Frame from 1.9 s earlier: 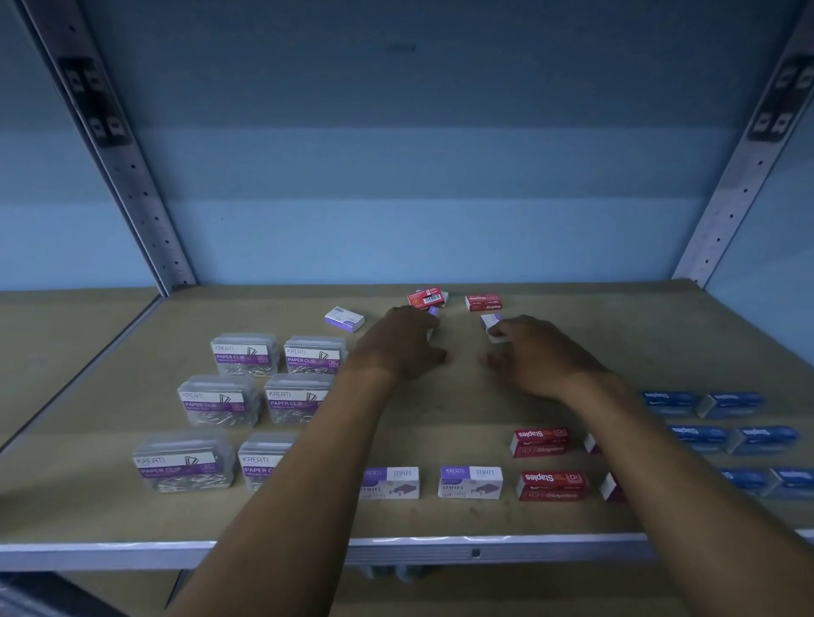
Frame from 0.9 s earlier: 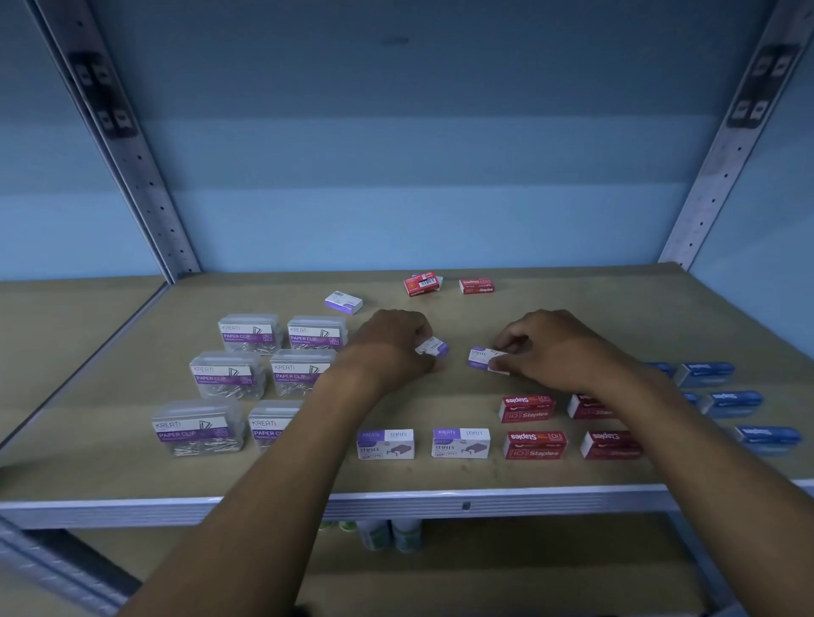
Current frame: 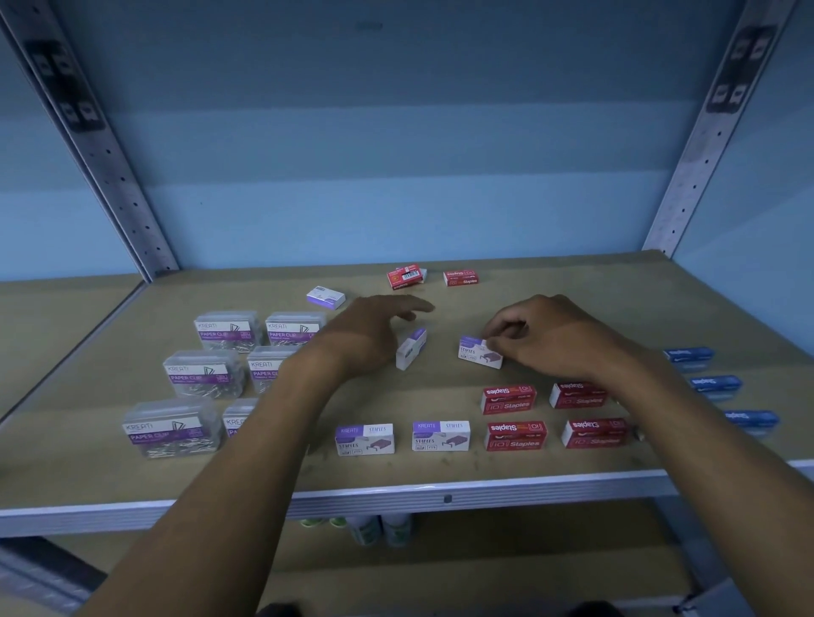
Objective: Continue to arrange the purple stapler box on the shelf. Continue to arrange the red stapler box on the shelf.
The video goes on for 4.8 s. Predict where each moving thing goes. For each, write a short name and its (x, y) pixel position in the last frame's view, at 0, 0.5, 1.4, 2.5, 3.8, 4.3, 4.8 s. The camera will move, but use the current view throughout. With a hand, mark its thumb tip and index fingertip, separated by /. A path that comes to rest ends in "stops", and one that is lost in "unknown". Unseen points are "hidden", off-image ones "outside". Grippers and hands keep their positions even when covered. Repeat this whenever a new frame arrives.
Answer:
purple and white staple box: (411, 349) (412, 350) (370, 396) (361, 404) stops
purple and white staple box: (481, 352) (478, 350) (445, 384) (441, 396) stops
red staple box: (404, 276) (404, 276) (404, 276) (404, 276) (413, 278) (423, 281) (425, 327)
red staple box: (460, 277) (460, 277) (460, 277) (460, 277) (453, 282) (459, 302) (464, 340)
left hand: (392, 336)/(428, 311) (420, 356)/(422, 346) (380, 394)/(380, 378) (381, 394)/(381, 369) (410, 285)/(404, 272) (425, 279)/(417, 280) (425, 324)/(418, 327)
right hand: (487, 339)/(482, 339) (476, 354)/(471, 343) (435, 390)/(428, 379) (423, 384)/(420, 374) (458, 288)/(444, 276) (453, 292)/(450, 291) (461, 345)/(456, 328)

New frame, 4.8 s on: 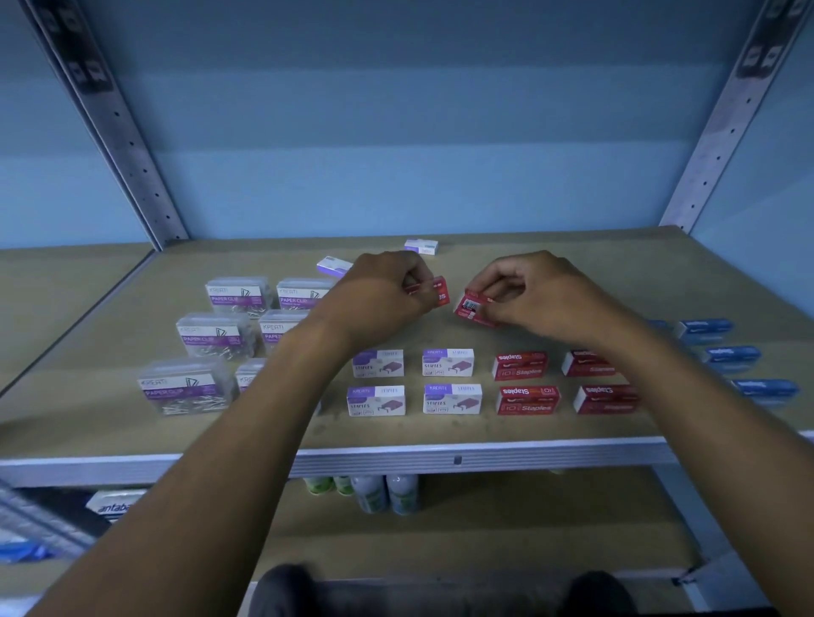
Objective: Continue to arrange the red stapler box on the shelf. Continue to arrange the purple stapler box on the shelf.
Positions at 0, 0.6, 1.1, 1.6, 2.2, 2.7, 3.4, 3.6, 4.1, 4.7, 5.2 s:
red staple box: (438, 293) (417, 325) (416, 327) (413, 326) (416, 327) (472, 315) (526, 338) (526, 338) (512, 338) stops
red staple box: (477, 307) (488, 325) (484, 328) (463, 310) (470, 322) (522, 318) (568, 337) stops
left hand: (438, 289)/(430, 293) (412, 312)/(422, 312) (410, 322)/(421, 300) (405, 324)/(412, 307) (411, 326)/(421, 312) (465, 312)/(473, 302) (518, 331)/(529, 323) (521, 334)/(528, 321) (491, 298)/(485, 282) (321, 270)/(344, 245) (336, 277)/(345, 266)
right hand: (474, 312)/(469, 295) (496, 328)/(481, 317) (472, 306)/(473, 314) (480, 318)/(467, 326) (477, 317)/(455, 302) (538, 312)/(513, 308) (588, 331)/(564, 328) (585, 333)/(561, 326) (507, 291)/(496, 267) (420, 244)/(417, 217) (420, 255)/(409, 248)

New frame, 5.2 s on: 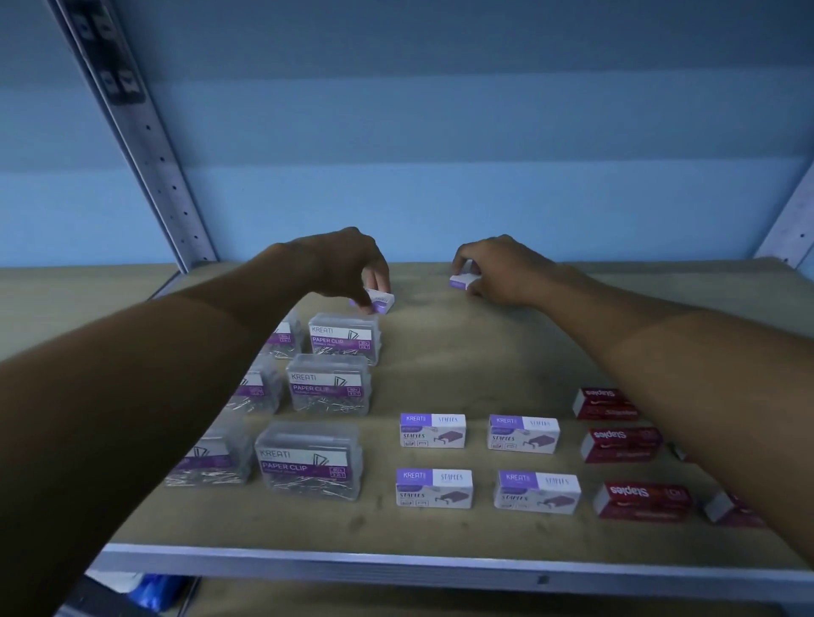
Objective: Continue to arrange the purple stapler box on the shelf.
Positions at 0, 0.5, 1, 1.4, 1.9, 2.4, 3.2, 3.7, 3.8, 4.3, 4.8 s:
purple and white staple box: (378, 302) (425, 251) (459, 356) (462, 378) (461, 380) (442, 386) (460, 391) (449, 388) stops
purple and white staple box: (463, 281) (494, 267) (532, 366) (522, 383) (521, 384) (522, 384) (522, 384) (516, 387) stops
left hand: (374, 310)/(385, 297) (418, 254)/(419, 251) (451, 356)/(450, 353) (442, 364)/(459, 363) (460, 378)/(470, 361) (422, 377)/(476, 377) (446, 383)/(465, 362) (444, 405)/(459, 372) (446, 400)/(461, 373) (452, 388)/(467, 351) (710, 430)/(715, 387)
right hand: (470, 286)/(458, 277) (505, 263)/(489, 262) (541, 361)/(523, 357) (530, 375)/(509, 369) (531, 374)/(509, 365) (531, 372)/(511, 365) (522, 380)/(507, 368) (519, 383)/(502, 374) (517, 387)/(501, 374) (524, 383)/(505, 363) outside/(800, 394)

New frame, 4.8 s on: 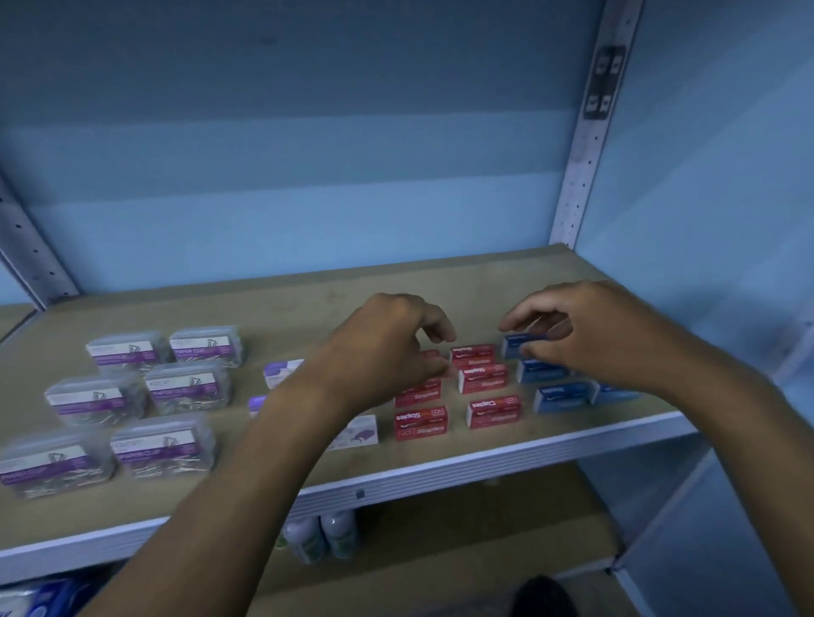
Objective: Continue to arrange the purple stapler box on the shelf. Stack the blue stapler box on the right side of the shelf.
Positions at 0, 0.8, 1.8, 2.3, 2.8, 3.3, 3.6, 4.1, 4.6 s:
blue staple box: (614, 393) (618, 389) (637, 392) stops
blue staple box: (542, 370) hidden (555, 364) (554, 366) (570, 370) (577, 382) (578, 381) (571, 384) (564, 386)
blue staple box: (592, 360) (592, 360) (598, 359) (589, 363) (605, 368) (609, 380) stops
left hand: (452, 364)/(458, 336) (573, 399)/(585, 378) (557, 359)/(571, 339) (547, 362)/(558, 350) (566, 369)/(575, 351) (576, 364)/(579, 367) (599, 405)/(582, 375) (625, 376)/(572, 358) (528, 341)/(527, 318)
right hand: (519, 351)/(499, 332) (624, 391)/(602, 379) (613, 357)/(591, 339) (595, 361)/(580, 349) (613, 364)/(593, 354) (608, 370)/(589, 369) (610, 401)/(586, 371) (602, 378)/(587, 353) (581, 339)/(555, 322)

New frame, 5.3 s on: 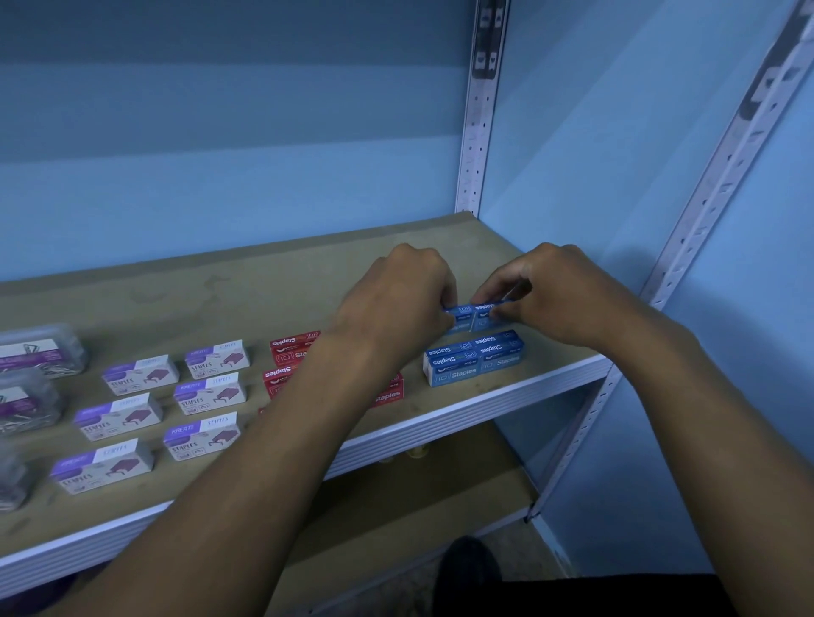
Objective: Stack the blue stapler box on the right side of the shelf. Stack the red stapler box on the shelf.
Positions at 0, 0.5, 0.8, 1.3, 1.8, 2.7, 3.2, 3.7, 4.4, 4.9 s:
red staple box: (279, 380) (279, 380) (279, 380) (279, 380) (279, 380) (279, 380) (296, 374) (291, 382) (295, 394) (306, 392)
red staple box: (382, 358) (382, 358) (382, 358) (382, 358) (382, 358) (382, 358) (375, 355) (379, 358) (377, 375) (370, 376)
red staple box: (272, 417) (272, 417) (272, 417) (272, 417) (272, 417) (272, 417) (272, 417) (272, 417) (272, 417) (289, 420)
red staple box: (390, 389) (390, 389) (390, 389) (390, 389) (390, 389) (390, 389) (390, 389) (390, 389) (390, 389) (373, 393)
blue staple box: (454, 370) (454, 370) (454, 370) (454, 370) (453, 372) (438, 380) stops
blue staple box: (501, 355) (501, 355) (501, 355) (501, 355) (494, 361) (481, 370) stops
blue staple box: (450, 355) (450, 355) (450, 355) (457, 354) (464, 353) (424, 369) stops
blue staple box: (459, 318) (459, 336) (458, 341) (460, 340) (461, 341) (427, 355) stops
blue staple box: (487, 315) (482, 330) (481, 335) (486, 333) (487, 334) hidden hidden hidden hidden hidden
left hand: (449, 312)/(453, 303) (448, 334)/(450, 326) (448, 330)/(449, 330) (478, 360)/(457, 310) (465, 372)/(459, 331) (299, 356)/(318, 342) (294, 359)/(320, 348) (292, 372)/(317, 352) (290, 372)/(322, 366) (311, 405)/(324, 371)
right hand: (493, 314)/(475, 306) (493, 328)/(474, 323) (491, 328)/(470, 327) (505, 324)/(473, 316) (499, 357)/(469, 336) (378, 337)/(352, 332) (371, 348)/(345, 345) (372, 351)/(348, 343) (364, 357)/(342, 364) (371, 403)/(349, 374)

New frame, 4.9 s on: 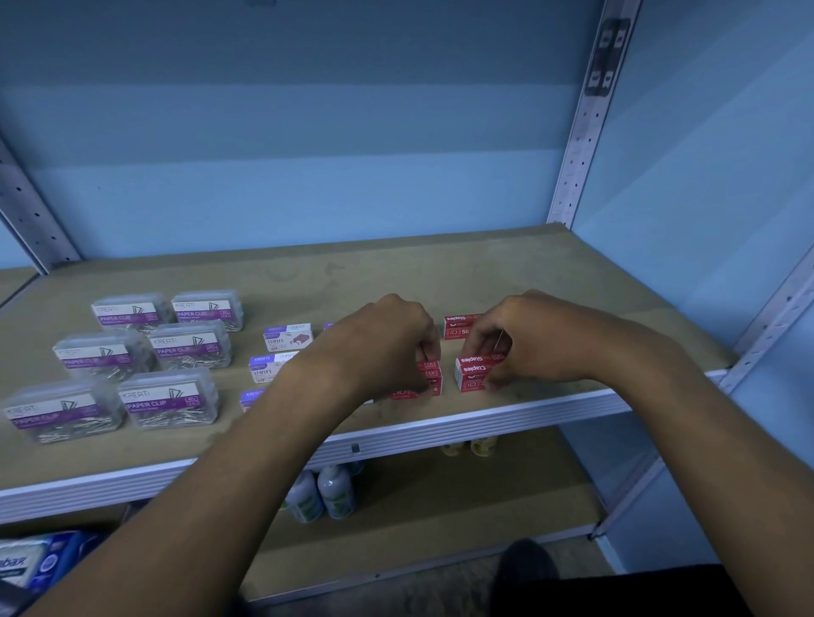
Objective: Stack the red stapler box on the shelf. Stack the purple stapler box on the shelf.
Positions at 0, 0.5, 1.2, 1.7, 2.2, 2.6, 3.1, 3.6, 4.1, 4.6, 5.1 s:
red staple box: (425, 328) (425, 328) (425, 328) (427, 329) (438, 340) (440, 353) (440, 355) (440, 357) (430, 359) stops
red staple box: (460, 326) (460, 326) (460, 326) (457, 327) (463, 337) (464, 350) (471, 353) (467, 354) (467, 354) hidden hidden
red staple box: (427, 366) (444, 367) (431, 368) (431, 368) (431, 368) (431, 368) (437, 367) (443, 366) (431, 368) stops
left hand: (430, 379)/(439, 352) (449, 379)/(456, 352) (419, 316)/(440, 294) (415, 316)/(434, 312) (432, 331)/(446, 320) (435, 343)/(451, 339) (460, 360)/(453, 339) (449, 380)/(441, 348) (356, 335)/(366, 302) (282, 364)/(296, 339) (281, 359)/(297, 340)
right hand: (480, 384)/(460, 357) (477, 382)/(458, 359) (489, 310)/(455, 296) (469, 325)/(447, 319) (464, 337)/(451, 327) (470, 341)/(450, 340) (465, 381)/(444, 340) (473, 387)/(451, 358) (405, 328)/(380, 289) (337, 355)/(317, 342) (335, 355)/(314, 346)

